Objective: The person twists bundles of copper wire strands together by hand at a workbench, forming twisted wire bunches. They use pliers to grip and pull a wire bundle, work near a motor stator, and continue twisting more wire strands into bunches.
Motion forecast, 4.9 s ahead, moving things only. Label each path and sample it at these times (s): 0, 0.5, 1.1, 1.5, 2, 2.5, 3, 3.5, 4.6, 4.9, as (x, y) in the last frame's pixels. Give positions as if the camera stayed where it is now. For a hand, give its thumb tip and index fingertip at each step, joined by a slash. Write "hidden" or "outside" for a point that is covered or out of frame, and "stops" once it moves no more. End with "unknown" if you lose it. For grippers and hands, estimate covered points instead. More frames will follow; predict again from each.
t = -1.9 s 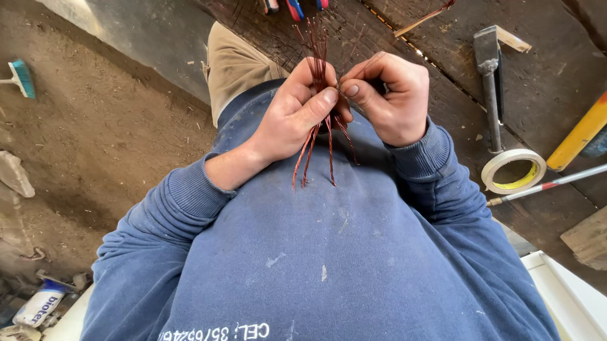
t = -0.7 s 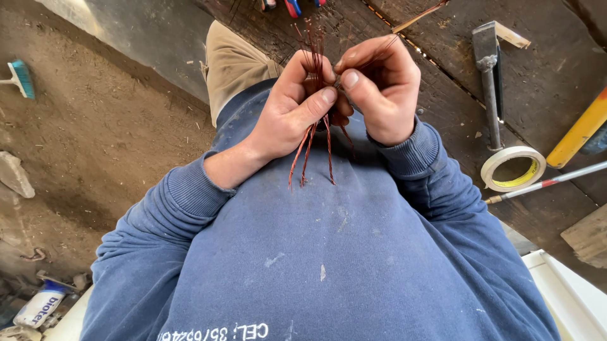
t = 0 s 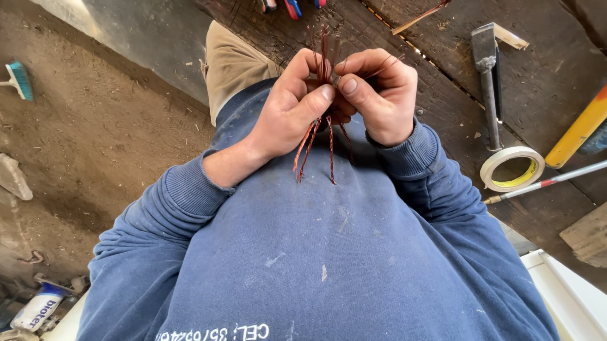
left hand: (328, 88)/(333, 77) (332, 92)/(329, 83) (329, 91)/(332, 77) (325, 88)/(324, 84) (324, 88)/(329, 77) (326, 86)/(328, 78) (329, 88)/(334, 75) (328, 88)/(325, 83) (327, 86)/(324, 83) (334, 92)/(329, 90)
right hand: (345, 80)/(346, 67) (347, 76)/(346, 72) (347, 77)/(345, 72) (346, 77)/(346, 72) (344, 76)/(344, 68) (399, 69)/(362, 51) (340, 83)/(341, 57) (355, 78)/(353, 72) (361, 82)/(361, 72) (360, 84)/(365, 68)

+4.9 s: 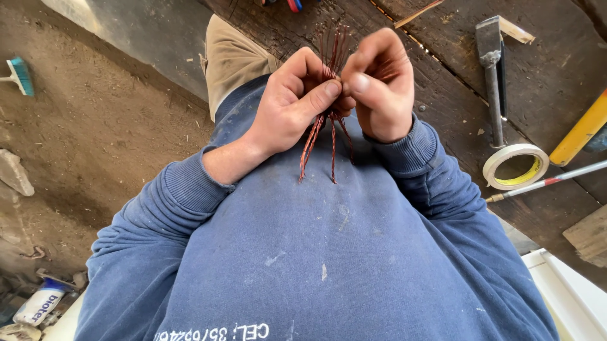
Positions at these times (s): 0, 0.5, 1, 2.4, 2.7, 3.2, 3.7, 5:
copper wire bundle with twisted ends: (329, 101) (332, 102) (332, 102) (329, 102) (329, 104) (330, 100) (329, 99) (297, 55)
left hand: (333, 86)/(328, 84) (338, 89)/(326, 89) (335, 86)/(327, 87) (332, 89)/(331, 82) (333, 90)/(330, 81) (333, 85)/(333, 79) (334, 80)/(334, 74) (320, 23)/outside
right hand: (360, 78)/(365, 61) (347, 77)/(353, 68) (352, 76)/(357, 73) (353, 76)/(357, 66) (348, 78)/(355, 74) (353, 75)/(355, 68) (353, 74)/(354, 68) (355, 41)/(325, 26)

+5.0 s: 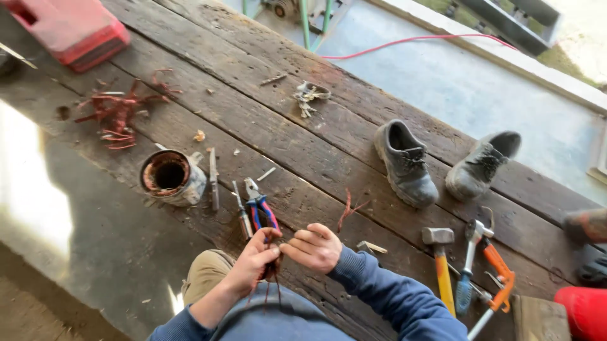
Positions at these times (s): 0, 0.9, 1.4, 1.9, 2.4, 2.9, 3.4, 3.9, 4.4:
copper wire bundle with twisted ends: (269, 260) (270, 256) (264, 259) (260, 260) (260, 259) (260, 256) (271, 252) (263, 274) (291, 293)
left hand: (279, 247)/(281, 236) (279, 256)/(290, 244) (272, 251)/(280, 240) (274, 250)/(278, 241) (277, 247)/(280, 238) (276, 247)/(281, 242) (279, 243)/(283, 234) (273, 260)/(281, 252) (293, 289)/(304, 295)
right hand: (297, 251)/(284, 244) (294, 257)/(289, 260) (293, 253)/(293, 248) (296, 267)/(294, 279) (294, 257)/(294, 248) (290, 258)/(293, 247) (316, 238)/(302, 251) (299, 277)/(295, 301) (283, 274)/(281, 269)

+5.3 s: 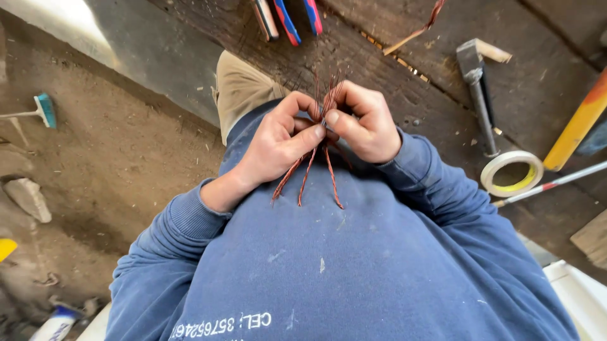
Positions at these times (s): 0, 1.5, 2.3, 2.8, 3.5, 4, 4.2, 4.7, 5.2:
left hand: (321, 129)/(319, 117) (323, 132)/(319, 124) (324, 131)/(316, 132) (325, 127)/(315, 129) (320, 123)/(317, 128) (322, 127)/(317, 133) (321, 126)/(314, 131) (319, 126)/(318, 122) (321, 126)/(322, 115)
right hand: (331, 115)/(329, 113) (337, 111)/(336, 108) (331, 117)/(332, 111) (349, 107)/(348, 97) (334, 106)/(334, 104) (330, 113)/(332, 110) (332, 110)/(334, 109) (335, 111)/(338, 102) (339, 117)/(341, 106)

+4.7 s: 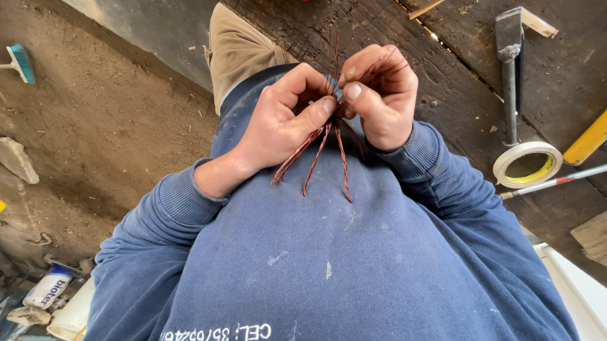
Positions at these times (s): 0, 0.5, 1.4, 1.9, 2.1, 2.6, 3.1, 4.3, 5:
copper wire bundle with twisted ends: (330, 115) (331, 114) (332, 116) (323, 116) (319, 117) (301, 95) (310, 98) (297, 95) (292, 96)
left hand: (331, 103)/(330, 98) (334, 103)/(335, 89) (335, 106)/(330, 101) (327, 106)/(323, 95) (326, 107)/(315, 94) (318, 77)/(305, 66) (328, 102)/(335, 91) (309, 90)/(306, 87) (311, 82)/(294, 75)
right hand: (351, 86)/(355, 74) (357, 93)/(358, 80) (347, 84)/(347, 77) (356, 93)/(364, 77) (372, 73)/(388, 59) (344, 51)/(323, 47) (351, 102)/(356, 93) (372, 102)/(379, 102) (390, 82)/(378, 111)

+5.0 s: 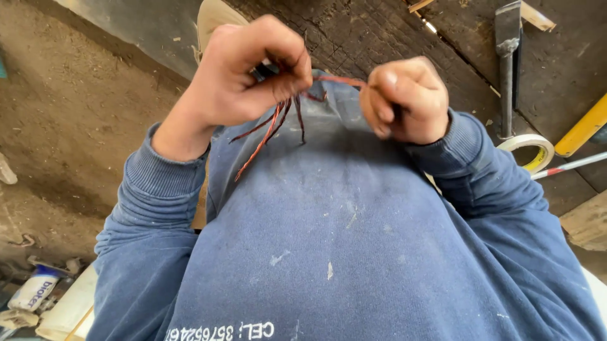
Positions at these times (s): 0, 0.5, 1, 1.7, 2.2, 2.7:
copper wire bundle with twisted ends: (289, 93) (293, 80) (301, 85) (298, 88) (289, 75) hidden
left hand: (309, 77)/(291, 70) (293, 58)/(284, 50) (306, 76)/(306, 62) (306, 73)/(289, 50) (295, 55)/(272, 40) outside
right hand: (392, 77)/(378, 107) (326, 109)/(331, 65) (330, 78)/(347, 42) (345, 72)/(333, 63) (313, 130)/(316, 92) outside

